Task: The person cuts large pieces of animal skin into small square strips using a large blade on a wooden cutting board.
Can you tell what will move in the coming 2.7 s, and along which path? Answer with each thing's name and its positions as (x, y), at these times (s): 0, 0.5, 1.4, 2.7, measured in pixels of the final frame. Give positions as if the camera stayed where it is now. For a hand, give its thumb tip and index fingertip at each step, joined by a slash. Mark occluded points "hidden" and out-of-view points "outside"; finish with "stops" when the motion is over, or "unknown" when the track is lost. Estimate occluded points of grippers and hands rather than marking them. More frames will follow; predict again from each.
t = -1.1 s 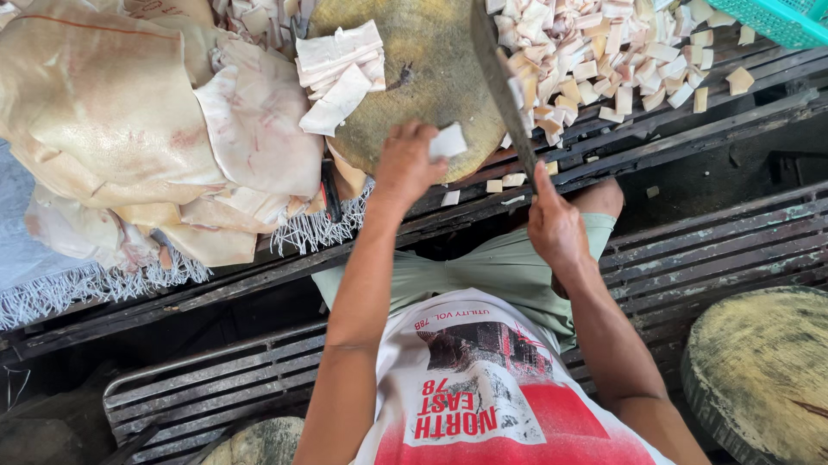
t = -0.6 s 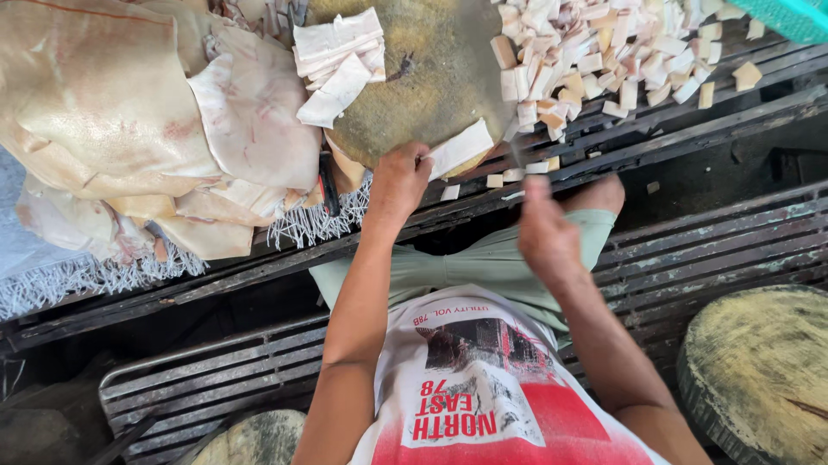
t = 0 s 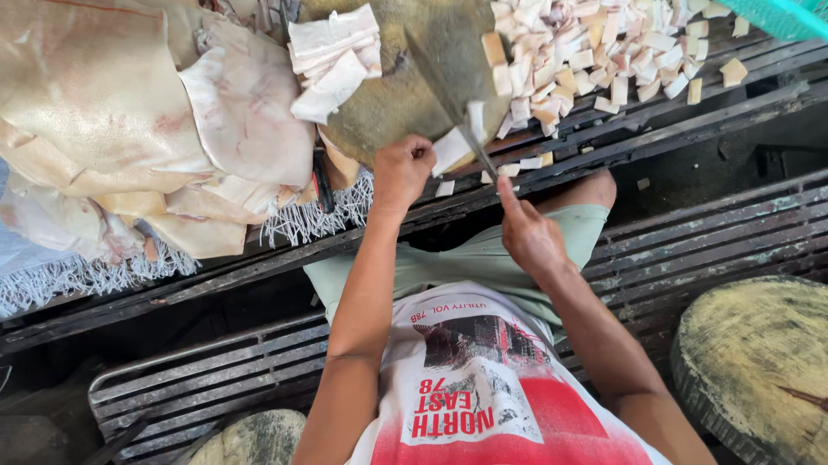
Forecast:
large steel blade: (454, 110) (468, 117) (462, 113) (604, 98)
white strip of animal skin: (330, 88) (330, 88) (330, 88) (448, 150)
left hand: (430, 153)/(427, 148) (432, 147)/(431, 145) (390, 127)/(384, 115) (428, 156)/(428, 140)
right hand: (512, 220)/(507, 178) (516, 230)/(505, 185) (525, 236)/(527, 193) (579, 210)/(615, 181)

